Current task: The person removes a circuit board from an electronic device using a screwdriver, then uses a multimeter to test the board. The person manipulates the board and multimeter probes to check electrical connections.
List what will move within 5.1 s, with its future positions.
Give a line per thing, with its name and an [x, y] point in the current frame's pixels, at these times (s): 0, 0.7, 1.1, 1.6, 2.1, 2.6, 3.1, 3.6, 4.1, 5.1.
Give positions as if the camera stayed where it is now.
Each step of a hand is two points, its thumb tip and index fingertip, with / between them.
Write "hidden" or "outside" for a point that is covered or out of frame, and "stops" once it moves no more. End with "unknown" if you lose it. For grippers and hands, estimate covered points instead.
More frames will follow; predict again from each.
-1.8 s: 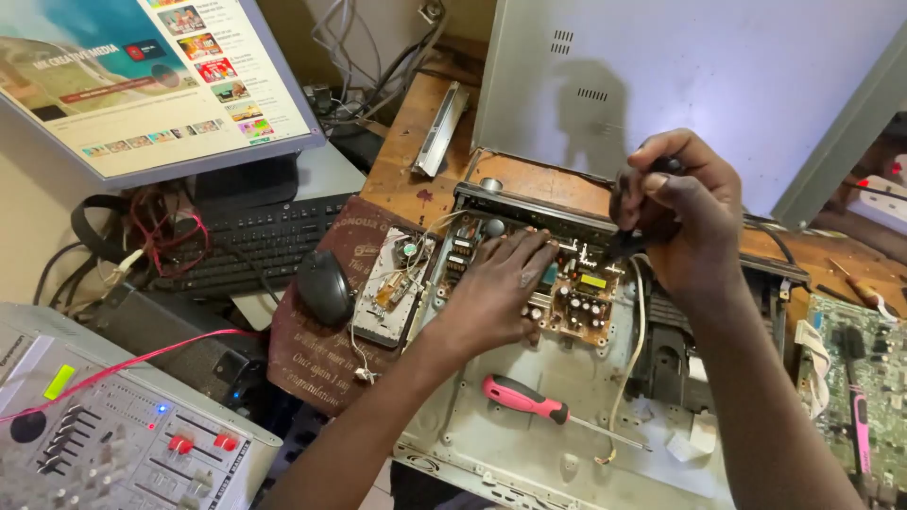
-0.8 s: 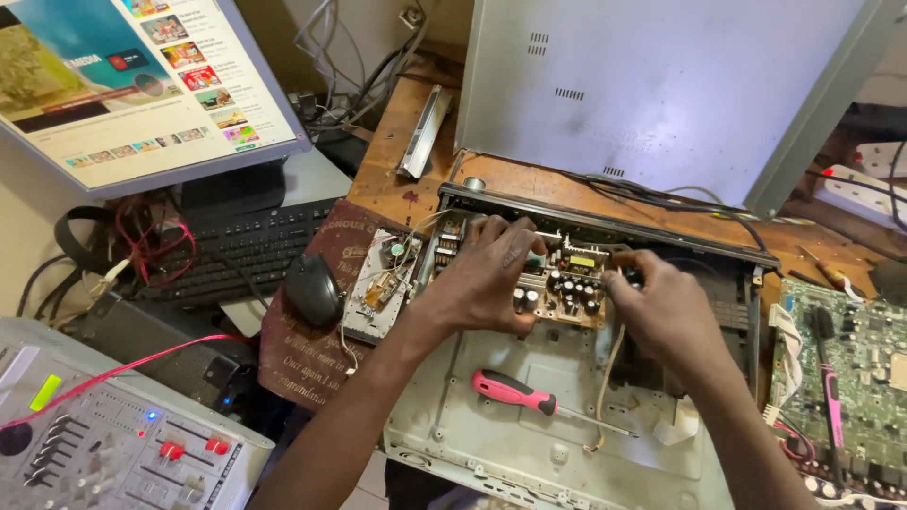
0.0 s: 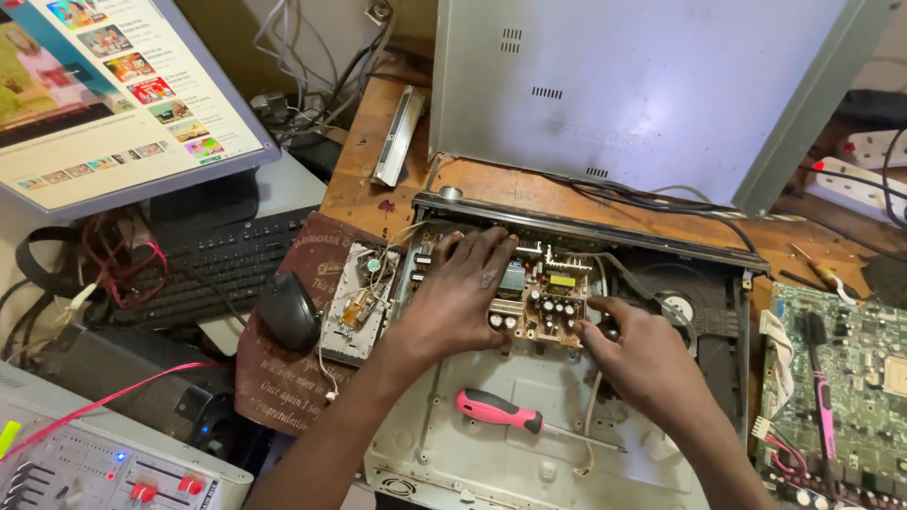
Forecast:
black pliers: [608, 326] [605, 295] [625, 271] [565, 195] [570, 199] [546, 200] [539, 197] [545, 208] [538, 204] [549, 206]
left hand: [513, 350]/[515, 237] [511, 345]/[515, 234] [488, 321]/[513, 217] [510, 335]/[503, 225] [514, 339]/[505, 227] [503, 336]/[499, 238] [506, 338]/[501, 241] [514, 341]/[506, 234] [515, 339]/[506, 227] [492, 249]/[516, 237]
right hand: [583, 326]/[590, 303] [577, 292]/[588, 253] [626, 244]/[615, 223] [600, 177]/[619, 154] [599, 189]/[616, 161] [572, 182]/[581, 153] [531, 190]/[539, 173] [561, 182]/[560, 169] [543, 173]/[551, 169] [539, 205]/[527, 192]

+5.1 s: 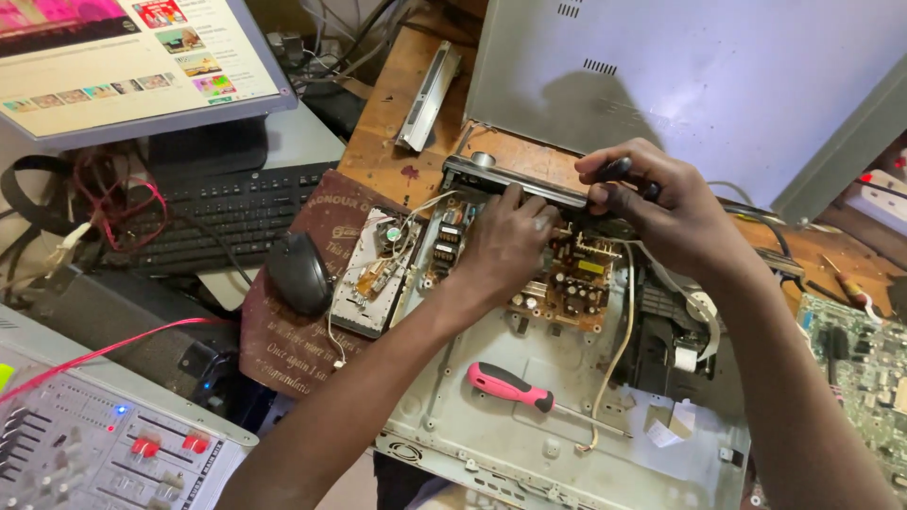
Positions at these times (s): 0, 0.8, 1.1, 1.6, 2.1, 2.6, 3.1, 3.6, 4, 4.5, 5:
black pliers: [602, 194] [605, 192] [601, 180] [601, 191] [601, 193] [606, 186] [599, 199] [593, 195] [587, 203] [589, 216] [591, 218]
left hand: [522, 231]/[548, 221] [545, 232]/[546, 226] [548, 234]/[547, 226] [549, 233]/[549, 226] [548, 238]/[550, 230] [552, 237]/[553, 229] [546, 241]/[549, 226] [550, 255]/[554, 229] [550, 259]/[549, 236] stops
right hand: [593, 193]/[579, 177] [605, 172]/[622, 162] [612, 153]/[630, 134] [583, 172]/[610, 149] [591, 168]/[620, 152] [586, 162]/[616, 147] [588, 150]/[602, 156] [581, 139]/[596, 171] [588, 166]/[598, 192] [594, 151]/[588, 186] [589, 139]/[607, 182]

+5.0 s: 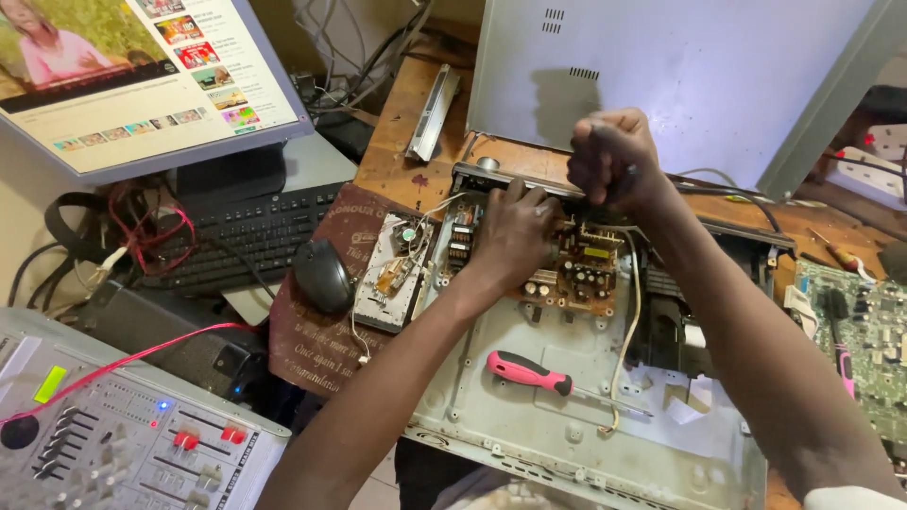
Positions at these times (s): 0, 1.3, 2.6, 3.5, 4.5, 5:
brown power supply circuit board: [531, 256] [526, 245] [527, 245] [539, 256] [536, 273] [538, 311]
black pliers: [588, 198] [621, 391] stops
flat white ribbon cable: hidden hidden [617, 206] [628, 210] [664, 253] [664, 253]
left hand: [553, 239]/[550, 226] [539, 222]/[548, 217] [563, 224]/[552, 225] [554, 229]/[556, 231] [507, 324]/[508, 225] [483, 346]/[511, 282]
right hand: [579, 126]/[599, 163] [608, 234]/[601, 228] [618, 202]/[616, 189] [627, 197]/[626, 183] [613, 299]/[616, 280] [603, 367]/[620, 352]

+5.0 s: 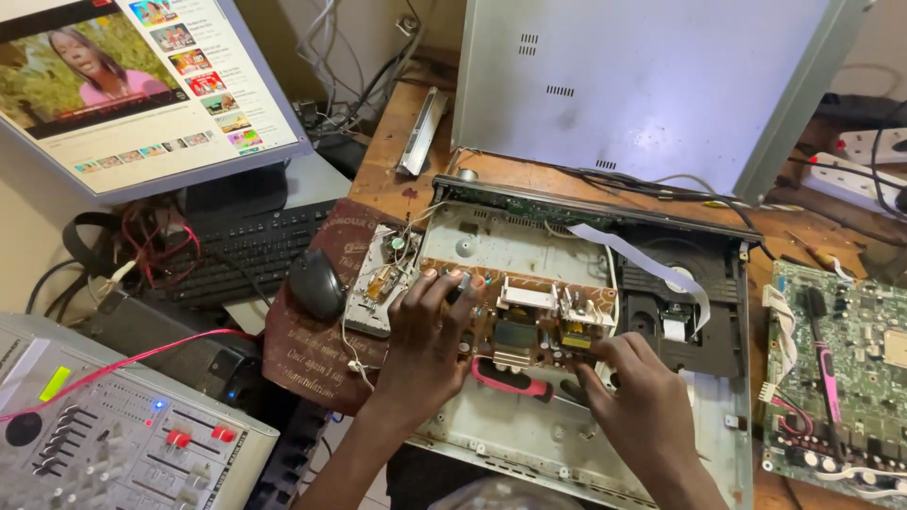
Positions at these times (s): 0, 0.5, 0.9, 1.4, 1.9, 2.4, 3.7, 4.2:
brown power supply circuit board: [513, 317] [505, 313] [508, 322] [509, 314] [511, 294] stops
black pliers: [575, 391] [575, 391] [575, 391] [575, 391] [575, 391] [640, 412] [835, 275] [885, 266]
left hand: [461, 353]/[478, 285] [466, 363]/[480, 260] [461, 353]/[485, 269] [462, 354]/[493, 254] [462, 328]/[488, 244] [564, 366]/[558, 298] [638, 361]/[639, 324] [787, 415]/[828, 366]
right hand: [577, 372]/[593, 356] [574, 350]/[582, 336] [571, 354]/[580, 338] [574, 351]/[582, 335] [575, 335]/[583, 314] [689, 301]/[673, 289] [817, 297]/[830, 285] [873, 279]/[888, 278]

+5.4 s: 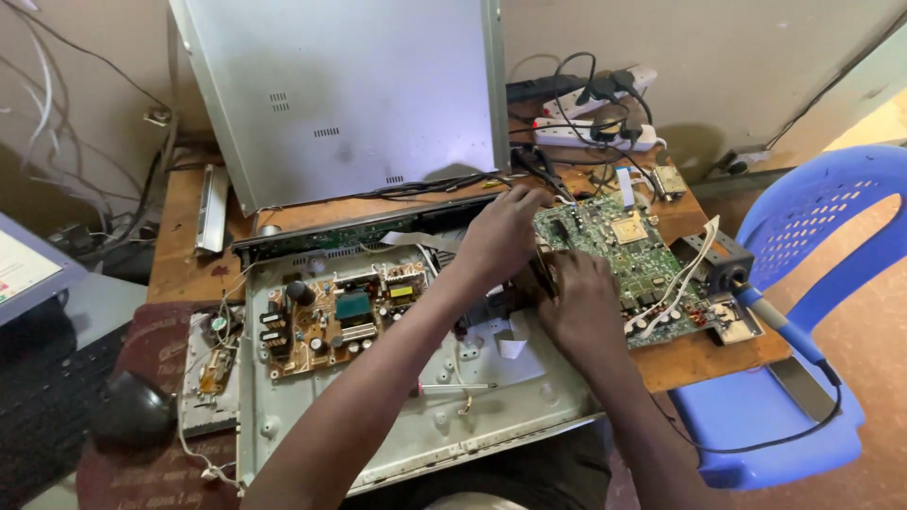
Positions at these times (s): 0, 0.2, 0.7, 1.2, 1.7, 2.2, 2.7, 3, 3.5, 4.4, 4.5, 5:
left hand: [526, 220]/[552, 196] [549, 194]/[563, 181] [555, 182]/[558, 185] [556, 209]/[569, 190] [421, 338]/[423, 281] [359, 372]/[340, 298] [351, 358]/[337, 296] [340, 367]/[325, 297] [297, 373]/[273, 294] [256, 331]/[249, 287] [268, 352]/[250, 295] [259, 343]/[239, 294]
right hand: [539, 290]/[547, 265] [546, 294]/[579, 264] [550, 290]/[604, 245] [557, 284]/[594, 255] [469, 301]/[472, 264] [407, 329]/[392, 283] [411, 324]/[396, 279] [408, 318]/[395, 272] [411, 336]/[400, 285] [427, 350]/[413, 297] [425, 337]/[412, 297] [427, 296]/[423, 263]

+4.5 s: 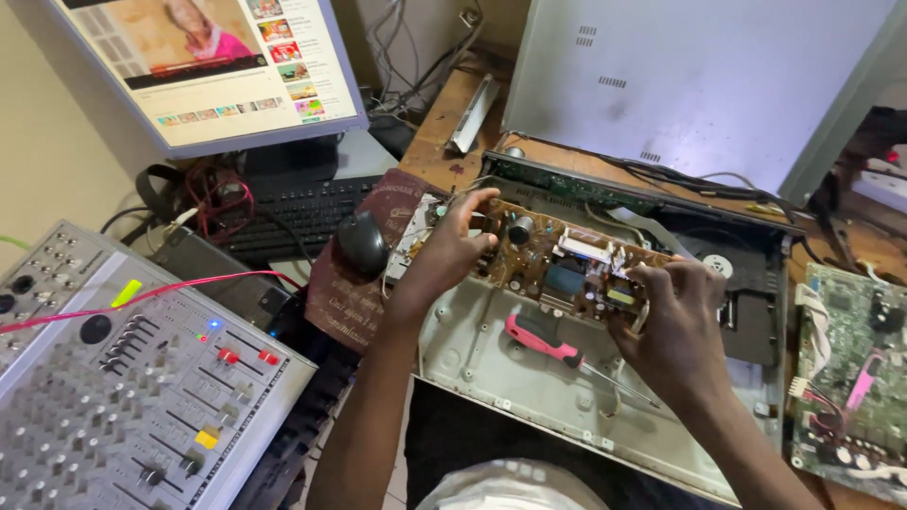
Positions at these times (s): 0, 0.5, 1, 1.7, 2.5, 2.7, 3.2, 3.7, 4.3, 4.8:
brown power supply circuit board: [558, 266] [555, 270] [568, 247] [560, 239] [570, 261] [578, 259] [576, 279] [666, 324] [661, 285] [636, 257]
pink and black toothbrush: [866, 374] [866, 374] [866, 374] [866, 374] [866, 374] [866, 374] [866, 374] [864, 365] [659, 357] [663, 375]
left hand: [494, 253]/[500, 199] [485, 242]/[490, 194] [483, 230]/[489, 189] [481, 217]/[501, 206] [480, 240]/[495, 229] [500, 223]/[508, 212] [515, 270]/[526, 251] [609, 310]/[616, 286] [583, 301]/[584, 295] [553, 290]/[573, 271]
right hand: [618, 320]/[635, 276] [649, 284]/[660, 251] [651, 289]/[672, 242] [637, 273]/[655, 245] [672, 289]/[700, 251] [684, 254]/[709, 216] [683, 252]/[683, 244] [859, 372]/[906, 371] [687, 405]/[682, 366] [672, 408]/[675, 379]

